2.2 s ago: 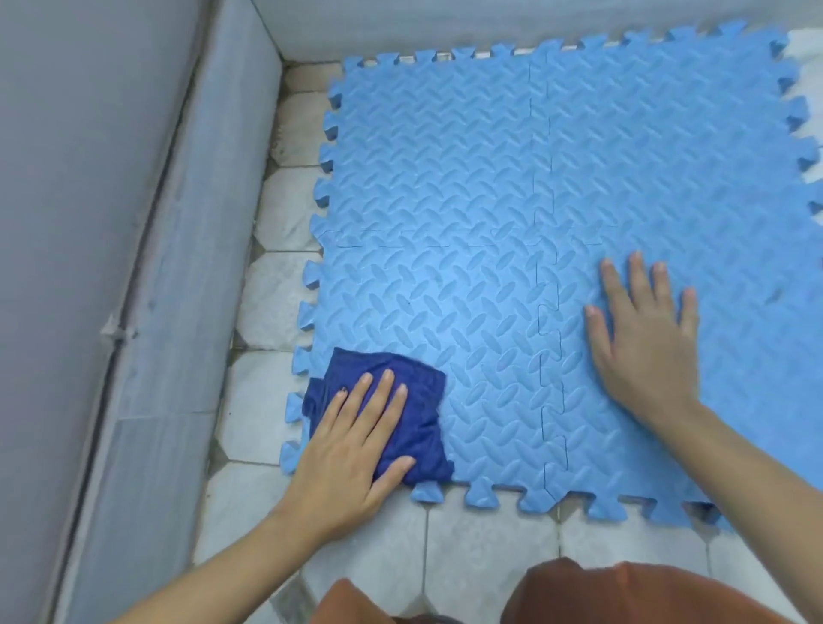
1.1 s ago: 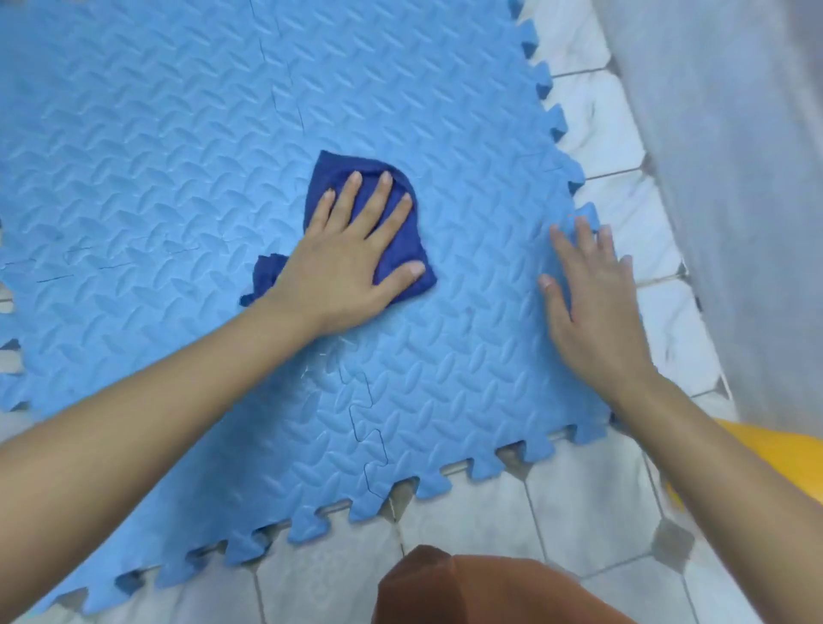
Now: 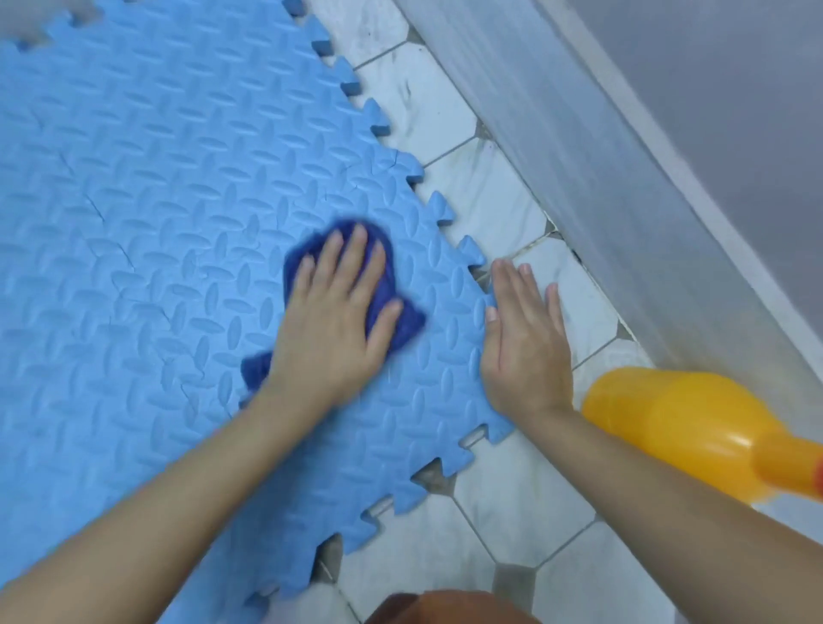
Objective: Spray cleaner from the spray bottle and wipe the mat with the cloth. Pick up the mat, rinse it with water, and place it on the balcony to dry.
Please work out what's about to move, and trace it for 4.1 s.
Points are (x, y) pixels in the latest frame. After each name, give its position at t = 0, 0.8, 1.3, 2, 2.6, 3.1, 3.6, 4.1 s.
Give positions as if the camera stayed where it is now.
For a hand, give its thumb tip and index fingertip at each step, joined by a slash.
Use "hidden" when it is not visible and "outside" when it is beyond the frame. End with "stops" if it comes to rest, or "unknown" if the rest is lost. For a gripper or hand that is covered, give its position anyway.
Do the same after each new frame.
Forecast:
dark blue cloth: (347, 296) (191, 402) (295, 441) (223, 412) (560, 454) (562, 468) stops
left hand: (392, 302)/(375, 247) (227, 445)/(212, 372) (331, 524)/(334, 442) (277, 490)/(267, 402) (631, 567)/(604, 513) (575, 472)/(522, 368) (181, 348)/(70, 233) outside
right hand: (499, 308)/(503, 263) (494, 305)/(496, 263) (452, 363)/(467, 302) (457, 381)/(476, 319) (715, 607)/(739, 529) (729, 603)/(777, 541) (480, 419)/(526, 303) (149, 117)/outside

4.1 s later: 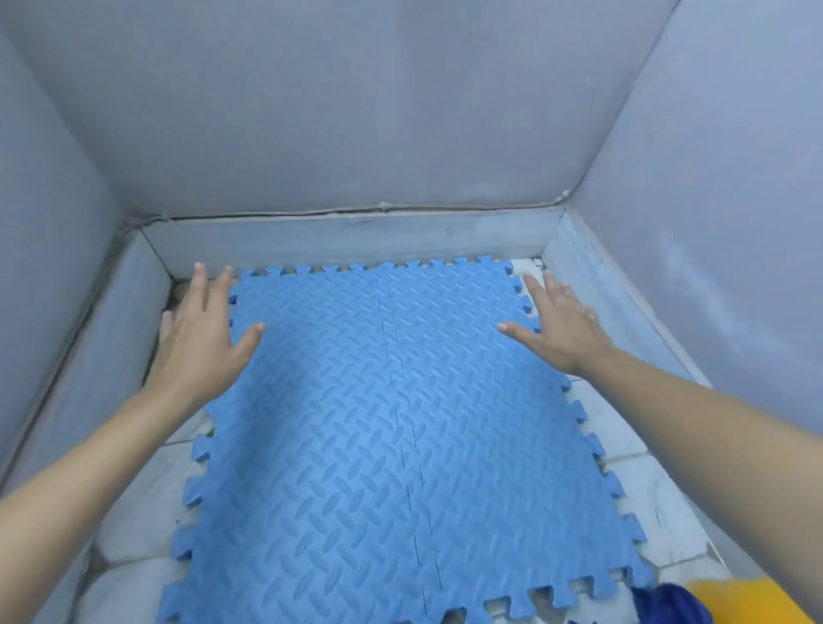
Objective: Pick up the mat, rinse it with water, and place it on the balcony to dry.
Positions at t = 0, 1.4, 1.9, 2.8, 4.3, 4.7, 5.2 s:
blue foam puzzle mat: (396, 405) (391, 248) (392, 191) (391, 192) (455, 207) (365, 224) (396, 237)
left hand: (258, 321)/(221, 267) (138, 153)/(167, 207) (192, 127)/(154, 148) (195, 122)/(153, 141) (287, 139)/(268, 161) (170, 120)/(154, 151) (179, 126)/(162, 153)
right hand: (501, 323)/(528, 273) (573, 175)/(578, 192) (572, 93)/(586, 111) outside (519, 120)/(564, 118) (362, 105)/(364, 54) (364, 427)/(328, 411)

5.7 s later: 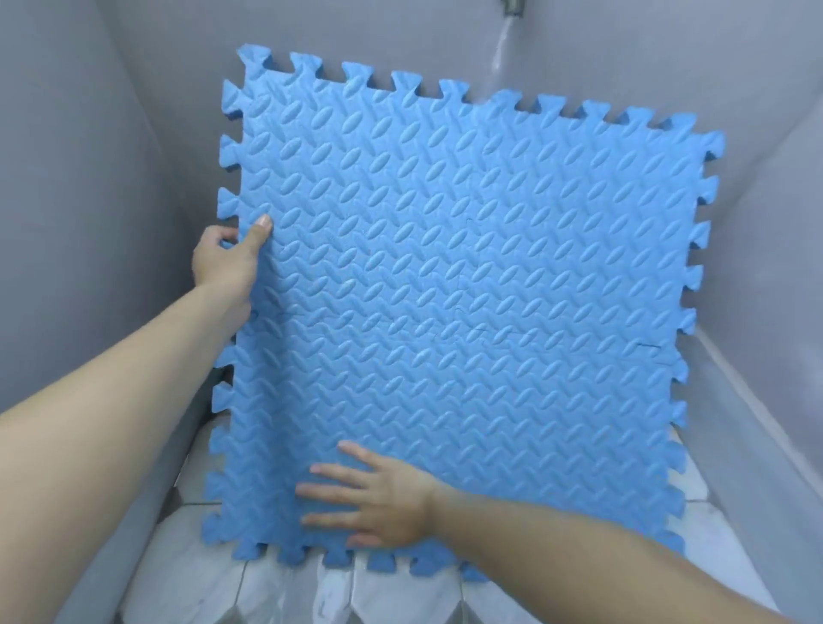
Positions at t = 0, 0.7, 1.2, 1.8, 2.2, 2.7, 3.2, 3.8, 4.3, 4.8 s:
blue foam puzzle mat: (460, 328) (456, 331) (466, 347) (447, 354) (456, 366) (445, 332) (458, 334) (472, 343) (471, 294) (447, 338)
left hand: (267, 212)/(247, 239) (269, 215)/(252, 244) (267, 223)/(249, 248) (268, 232)/(248, 259) (268, 238)/(249, 260) (264, 239)/(251, 269) (289, 230)/(274, 254) (286, 220)/(271, 248) (293, 243)/(246, 205) (272, 291)/(217, 259)
right hand: (353, 523)/(317, 496) (451, 512)/(414, 473) (301, 429)/(281, 378) (540, 529)/(514, 472) (571, 373)/(587, 322) (569, 46)/outside (552, 66)/outside (659, 180)/(705, 120) (681, 264)/(700, 264) (670, 291)/(694, 288)

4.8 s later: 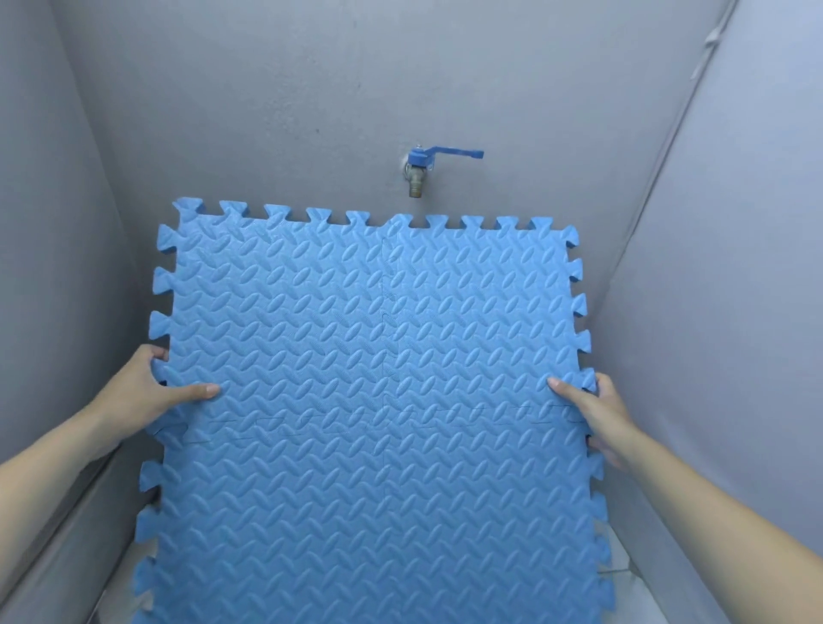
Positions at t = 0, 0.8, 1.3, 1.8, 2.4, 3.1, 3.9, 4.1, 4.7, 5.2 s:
blue foam puzzle mat: (379, 425) (401, 358) (391, 345) (409, 137) outside hidden hidden hidden hidden hidden
left hand: (230, 390)/(181, 364) (222, 328)/(171, 296) (242, 331)/(155, 285) outside unknown
right hand: (549, 378)/(569, 375) (590, 338)/(604, 342) (543, 349)/(603, 319) outside unknown

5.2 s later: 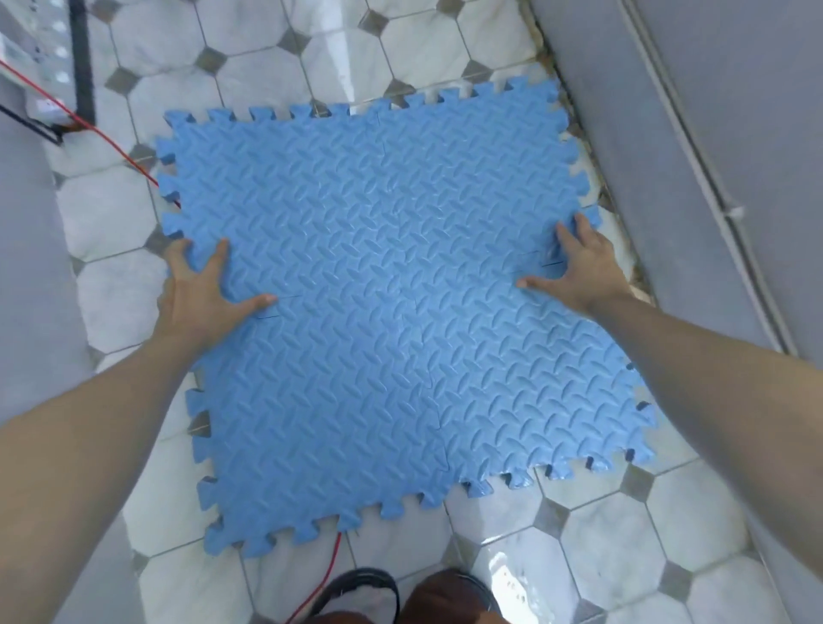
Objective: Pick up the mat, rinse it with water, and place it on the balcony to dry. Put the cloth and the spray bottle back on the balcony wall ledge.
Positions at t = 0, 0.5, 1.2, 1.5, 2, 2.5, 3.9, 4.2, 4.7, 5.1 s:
blue foam puzzle mat: (396, 296) (368, 343) (368, 343) (368, 343) (368, 343) (368, 343) (368, 343) (368, 343) hidden hidden
left hand: (273, 295)/(222, 244) (300, 264)/(250, 190) unknown
right hand: (518, 282)/(564, 221) (584, 271)/(633, 199) unknown

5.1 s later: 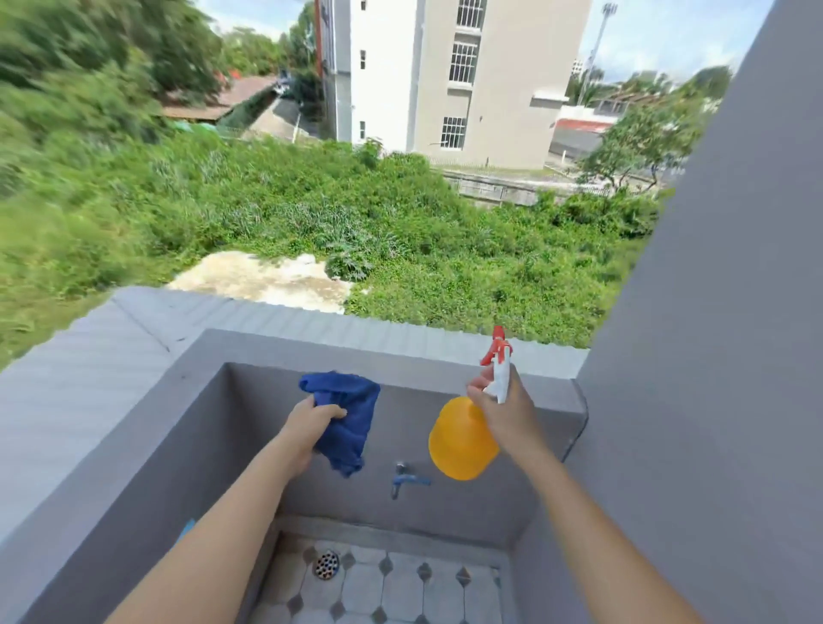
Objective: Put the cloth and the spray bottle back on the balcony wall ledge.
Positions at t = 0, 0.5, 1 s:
dark blue cloth: (343, 414) (359, 371) (387, 350)
yellow spray bottle: (464, 435) (453, 342) (447, 336)
left hand: (342, 413)/(343, 403) (365, 359)/(358, 357) (389, 341)/(387, 344)
right hand: (471, 389)/(480, 373) (454, 308)/(456, 302) (450, 317)/(457, 308)

